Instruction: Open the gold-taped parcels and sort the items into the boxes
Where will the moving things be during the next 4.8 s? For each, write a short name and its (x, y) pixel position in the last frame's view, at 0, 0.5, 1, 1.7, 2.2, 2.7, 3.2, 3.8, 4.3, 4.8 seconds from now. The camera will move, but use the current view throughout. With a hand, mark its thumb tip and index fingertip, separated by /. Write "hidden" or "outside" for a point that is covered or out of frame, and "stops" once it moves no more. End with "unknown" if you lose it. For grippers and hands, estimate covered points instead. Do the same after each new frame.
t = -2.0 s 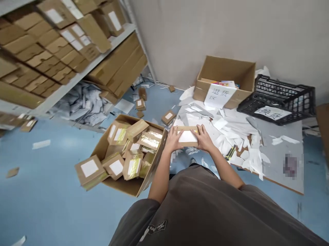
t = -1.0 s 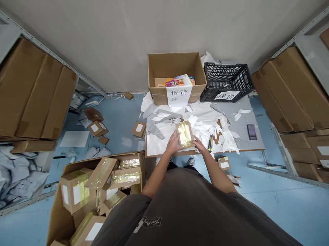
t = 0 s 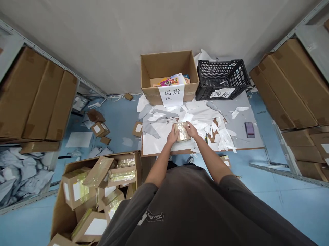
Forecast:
black and yellow utility knife: (207, 139) (207, 139) (207, 139) (207, 139) (207, 139) (207, 139) (207, 139) (208, 141) (179, 129) (180, 138)
left hand: (179, 130)/(173, 125) (178, 141)/(178, 134) (176, 135)/(173, 127) (176, 130)/(173, 126) (176, 145)/(175, 134) (177, 140)/(172, 129) (182, 148)/(174, 131) (178, 146)/(173, 128) stops
right hand: (184, 125)/(186, 122) (188, 139)/(186, 133) (188, 134)/(188, 126) (187, 126)/(185, 123) (188, 141)/(186, 133) (185, 135)/(184, 126) (208, 143)/(209, 138) (205, 142)/(210, 140) (180, 135)/(179, 126) (178, 144)/(179, 135)

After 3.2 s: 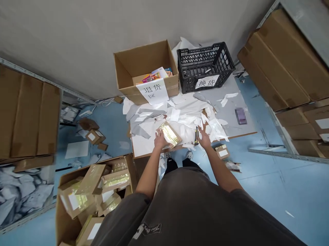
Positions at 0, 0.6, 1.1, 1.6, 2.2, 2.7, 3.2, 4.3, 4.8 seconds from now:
black and yellow utility knife: (196, 136) (199, 134) (163, 128) (164, 136) (174, 146) (177, 124) (175, 126) (180, 134) (182, 135)
left hand: (172, 145)/(162, 129) (167, 144)/(160, 126) (168, 142)/(161, 126) (168, 142)/(161, 126) (169, 142)/(161, 127) (174, 143)/(174, 134) (171, 144)/(171, 135) stops
right hand: (198, 137)/(200, 131) (196, 135)/(201, 132) (167, 132)/(165, 124) (166, 142)/(167, 132) (180, 149)/(177, 141) (175, 132)/(179, 120) (176, 128)/(176, 123) (180, 133)/(185, 135) (181, 134)/(187, 137)

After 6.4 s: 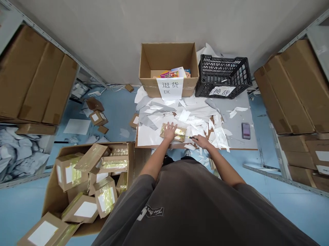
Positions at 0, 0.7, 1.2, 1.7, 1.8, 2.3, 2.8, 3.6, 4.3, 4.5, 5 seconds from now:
black and yellow utility knife: (194, 138) (205, 134) (185, 130) (181, 130) (182, 133) (182, 124) (184, 133) (187, 138) (186, 135) (184, 134) (183, 134)
left hand: (178, 135)/(177, 125) (178, 134)/(177, 127) (171, 134)/(166, 127) (165, 139)/(171, 135) (166, 137)/(171, 135) (177, 141)/(176, 133) (175, 140)/(176, 130) (176, 138)/(176, 128) (174, 132)/(173, 125) stops
right hand: (192, 139)/(192, 139) (203, 136)/(204, 133) (179, 131)/(184, 131) (176, 131)/(181, 130) (177, 135)/(182, 133) (178, 128)/(183, 125) (184, 135)/(186, 136) (185, 138)/(191, 142) (186, 137)/(186, 135) stops

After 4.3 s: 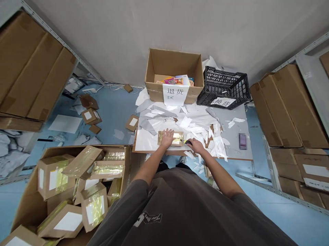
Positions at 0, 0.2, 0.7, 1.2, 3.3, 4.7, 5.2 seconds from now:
small gold-taped cardboard parcel: (171, 138) (170, 138) (171, 138) (171, 141) (171, 130) stops
black and yellow utility knife: (188, 142) (186, 141) (185, 142) (203, 136) (183, 139) (171, 128) (173, 135)
left hand: (175, 138)/(175, 131) (175, 137)/(174, 132) (176, 136)/(175, 132) (175, 137)/(175, 133) (169, 136)/(166, 134) (171, 139)/(166, 126) (170, 139)/(166, 126)
right hand: (188, 144)/(188, 142) (186, 143)/(186, 141) (185, 143)/(186, 143) (200, 137)/(202, 137) (180, 137)/(176, 134) (170, 134)/(172, 128) (171, 141)/(175, 136)

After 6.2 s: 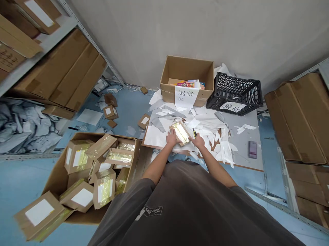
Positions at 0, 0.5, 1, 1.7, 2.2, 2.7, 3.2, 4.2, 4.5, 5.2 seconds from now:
small gold-taped cardboard parcel: (180, 133) (178, 135) (178, 137) (178, 136) (177, 137) (177, 138) (179, 139) (179, 139) (179, 140) (179, 135)
black and yellow utility knife: (195, 134) (190, 131) (191, 134) (190, 146) (194, 146) (191, 145) (192, 144) (213, 150) (201, 148) (190, 127)
left hand: (182, 141)/(176, 129) (181, 144)/(184, 139) (179, 146)/(183, 137) (180, 146)/(182, 137) (181, 142)/(182, 130) (182, 139)/(182, 132) (184, 139)/(183, 133) (184, 139)/(183, 134) (183, 139)/(182, 134) (175, 141)/(174, 134)
right hand: (190, 137)/(196, 136) (187, 137)/(192, 133) (189, 136)/(192, 136) (190, 145)/(191, 149) (197, 145)/(195, 149) (191, 147)/(193, 145) (192, 147)/(195, 147) (209, 151)/(212, 152) (201, 150)/(204, 150) (186, 128)/(191, 128)

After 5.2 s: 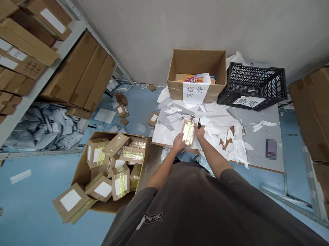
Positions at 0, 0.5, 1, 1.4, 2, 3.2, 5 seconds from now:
black and yellow utility knife: (199, 124) (202, 141) (198, 126) (198, 131) (200, 137) (202, 147) (199, 137)
left hand: (183, 140)/(182, 132) (186, 138)/(190, 137) (187, 142)/(187, 135) (186, 143)/(187, 133) (187, 142)/(187, 133) (187, 139)/(187, 128) (186, 143)/(181, 132)
right hand: (195, 126)/(200, 126) (197, 141)/(202, 141) (193, 130)/(199, 128) (196, 132)/(197, 133) (198, 139)/(202, 139) (204, 144)/(203, 152) (195, 133)/(198, 134)

